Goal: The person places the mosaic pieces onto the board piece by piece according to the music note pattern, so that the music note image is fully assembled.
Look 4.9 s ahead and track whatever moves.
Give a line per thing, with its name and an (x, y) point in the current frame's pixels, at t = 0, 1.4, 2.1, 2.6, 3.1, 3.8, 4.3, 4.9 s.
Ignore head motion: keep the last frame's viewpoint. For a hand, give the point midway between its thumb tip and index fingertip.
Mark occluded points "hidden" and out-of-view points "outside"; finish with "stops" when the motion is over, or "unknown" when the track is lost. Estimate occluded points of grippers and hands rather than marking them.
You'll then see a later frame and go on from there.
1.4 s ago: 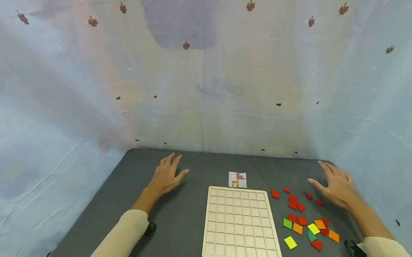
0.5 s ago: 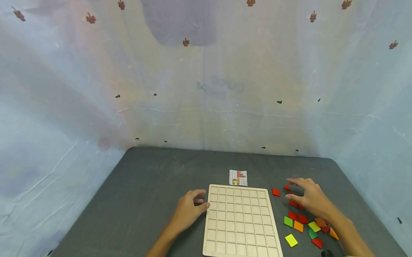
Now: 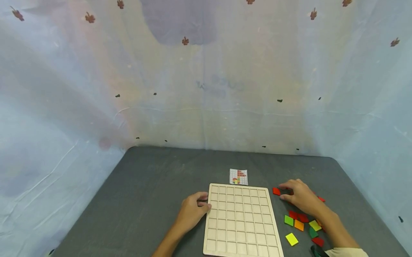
red square tile: (277, 191) (271, 189) (254, 189) (243, 190) (240, 191) stops
right hand: (277, 194) (269, 192) (253, 193) (243, 193) (239, 194) (238, 193) (237, 193) (251, 188)

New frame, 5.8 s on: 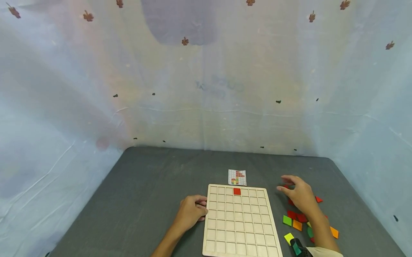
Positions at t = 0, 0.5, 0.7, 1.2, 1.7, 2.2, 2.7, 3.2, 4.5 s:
red triangle tile: (286, 187) (286, 187) (285, 189) (285, 190) (285, 189) (283, 188) (275, 184) (266, 185) (246, 189)
right hand: (277, 184) (280, 187) (280, 189) (281, 192) (281, 192) (280, 191) (271, 188) (261, 189) (242, 193)

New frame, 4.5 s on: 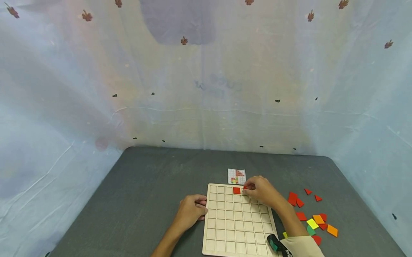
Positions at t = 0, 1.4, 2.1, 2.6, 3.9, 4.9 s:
right hand: (241, 192) (242, 193) (245, 190) (256, 188) (290, 196) (291, 200)

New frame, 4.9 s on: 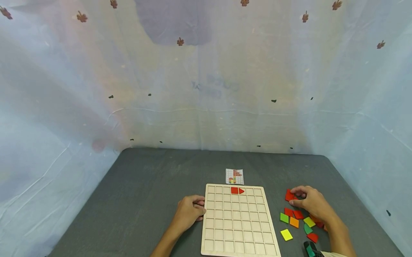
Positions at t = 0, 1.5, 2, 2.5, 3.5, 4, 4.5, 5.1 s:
red square tile: (290, 197) (288, 195) (279, 192) (263, 192) (240, 195) (237, 196) stops
right hand: (288, 199) (287, 198) (277, 195) (261, 195) (238, 198) (234, 199) (233, 199) (240, 194)

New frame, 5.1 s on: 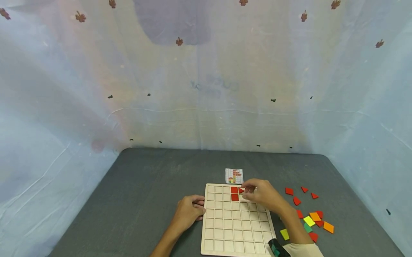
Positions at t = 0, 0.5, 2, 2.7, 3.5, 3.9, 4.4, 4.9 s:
red square tile: (289, 191) (289, 191) (289, 191) (287, 192) (286, 191) (278, 188) (262, 190) (249, 191)
right hand: (240, 193) (253, 192) (286, 193) (287, 195) (286, 194) (277, 192) (260, 193) (249, 194)

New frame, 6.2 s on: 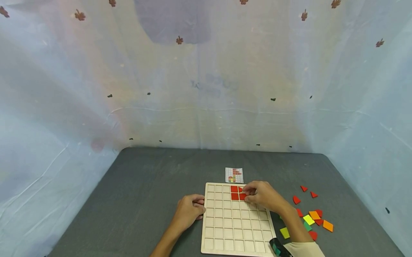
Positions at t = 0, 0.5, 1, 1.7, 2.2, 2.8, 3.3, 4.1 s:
right hand: (242, 198) (250, 191) (267, 188) (301, 186) (316, 192) (314, 198) (309, 196) (307, 199)

